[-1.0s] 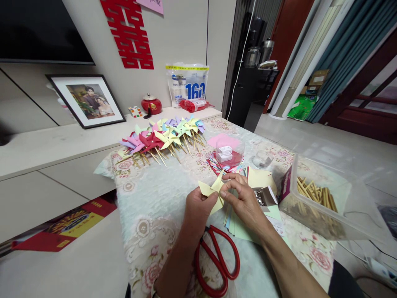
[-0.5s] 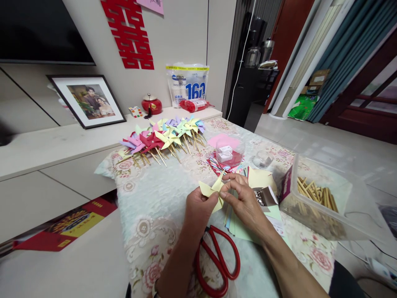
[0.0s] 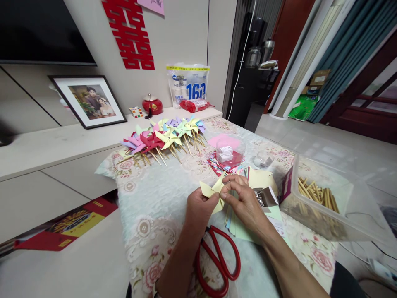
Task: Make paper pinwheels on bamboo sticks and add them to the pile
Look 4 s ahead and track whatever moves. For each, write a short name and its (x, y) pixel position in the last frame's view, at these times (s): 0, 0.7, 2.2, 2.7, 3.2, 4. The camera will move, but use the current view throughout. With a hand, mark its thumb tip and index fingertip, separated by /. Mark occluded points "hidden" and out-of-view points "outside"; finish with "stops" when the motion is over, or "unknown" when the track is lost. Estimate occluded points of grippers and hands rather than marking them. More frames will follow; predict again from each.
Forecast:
right hand: (223, 192)/(223, 198) (222, 192)/(222, 197) (220, 195)/(229, 192) (220, 195)/(228, 188) (220, 194)/(220, 182) (221, 194)/(227, 198)

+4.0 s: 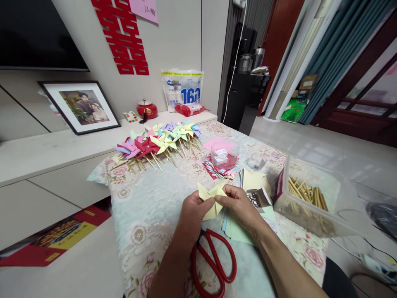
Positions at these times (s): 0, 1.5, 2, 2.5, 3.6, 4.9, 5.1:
yellow paper pinwheel: (212, 197) hidden hidden hidden (311, 218) (212, 201) (211, 206)
bamboo stick: hidden hidden hidden (227, 148) (198, 178) (200, 179) (204, 182)
left hand: (220, 198)/(218, 192) (311, 188)/(310, 190) (315, 189)/(308, 194) (223, 158)/(228, 155) (208, 183)/(204, 181) (205, 179)/(205, 179) (208, 181)/(208, 181)

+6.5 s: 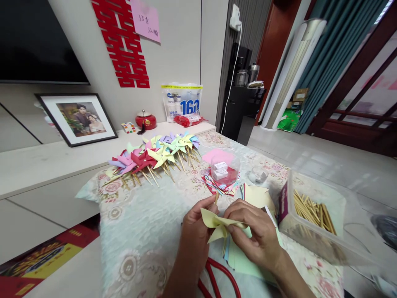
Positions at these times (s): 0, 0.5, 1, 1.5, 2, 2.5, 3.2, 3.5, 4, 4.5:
yellow paper pinwheel: (221, 224) (225, 222) (231, 222) (232, 219) (232, 219) (231, 219) (230, 218) (230, 218) stops
bamboo stick: (215, 203) (219, 206) (226, 209) (230, 208) (222, 230) (222, 230) (222, 231) (224, 230) (220, 228) (221, 228)
left hand: (219, 205)/(218, 199) (221, 212)/(221, 199) (227, 215)/(228, 203) (230, 219)/(230, 205) (230, 220)/(230, 205) (229, 219)/(231, 205) (230, 218)/(231, 205) (230, 217)/(231, 205) (226, 215)/(227, 203) (226, 217)/(229, 205)
right hand: (231, 225)/(226, 230) (237, 222)/(229, 225) (241, 219)/(234, 218) (243, 215)/(235, 216) (244, 215)/(235, 215) (244, 216)/(235, 216) (244, 215)/(235, 216) (243, 215)/(235, 216) (240, 214)/(233, 214) (241, 213)/(233, 213)

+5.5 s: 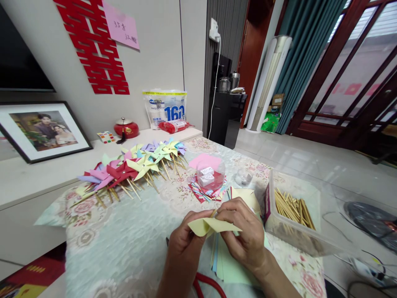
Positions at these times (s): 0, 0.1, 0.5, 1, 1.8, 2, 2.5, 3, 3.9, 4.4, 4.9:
bamboo stick: (213, 214) (213, 214) (215, 214) (213, 214) (213, 214) (213, 214) (214, 213) (214, 213) (214, 214) (188, 238) (184, 234)
left hand: (209, 226)/(211, 213) (209, 226)/(212, 213) (208, 226)/(214, 214) (208, 226)/(214, 214) (207, 225)/(213, 214) (207, 226)/(213, 213) (205, 225)/(213, 212) (203, 225)/(214, 214) (203, 227)/(214, 212) (202, 228)/(214, 213) (195, 237)/(213, 215)

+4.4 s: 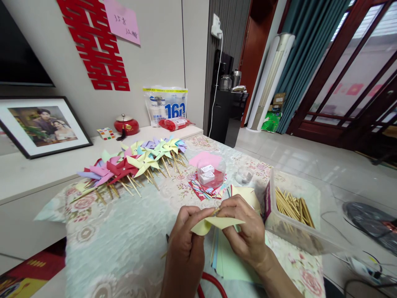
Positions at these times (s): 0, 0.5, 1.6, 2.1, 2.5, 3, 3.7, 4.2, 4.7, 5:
yellow paper pinwheel: (215, 223) (218, 224) (222, 230) (224, 231) (225, 232) (225, 233) (226, 231) (226, 231) (223, 228) (217, 227)
bamboo stick: (189, 234) (184, 231) (182, 230) (182, 232) (182, 230) (182, 231) (181, 231) (179, 229) (185, 227) (183, 243)
left hand: (202, 224)/(215, 210) (196, 234)/(214, 212) (194, 236)/(214, 214) (194, 237)/(214, 216) (195, 235)/(214, 218) (196, 235)/(215, 219) (196, 236)/(215, 219) (195, 234)/(213, 220) (198, 233)/(218, 225) (205, 235)/(218, 238)
right hand: (226, 217)/(218, 221) (227, 216)/(219, 222) (230, 223)/(219, 224) (229, 223)/(221, 226) (229, 226)/(223, 228) (229, 226)/(226, 229) (231, 225)/(227, 228) (230, 226)/(224, 217) (226, 227)/(224, 230) (222, 225)/(224, 230)

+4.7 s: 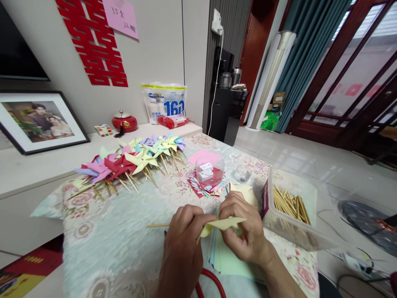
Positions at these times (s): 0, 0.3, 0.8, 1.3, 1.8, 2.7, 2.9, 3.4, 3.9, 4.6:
yellow paper pinwheel: (221, 224) (216, 224) (211, 223) (210, 221) (210, 221) (201, 217) stops
bamboo stick: (183, 223) (182, 239) hidden hidden hidden hidden hidden hidden hidden hidden
left hand: (196, 230)/(216, 222) (204, 231)/(216, 234) (218, 231)/(210, 231) (215, 222)/(209, 226) (214, 219)/(208, 226) (206, 216)/(201, 221) (206, 217)/(201, 221) (209, 218)/(201, 224) stops
right hand: (225, 224)/(222, 227) (220, 222)/(222, 227) (215, 225)/(216, 225) (214, 219)/(216, 222) (219, 214)/(216, 222) (218, 210)/(208, 206) (219, 210)/(209, 208) (218, 209)/(211, 209) stops

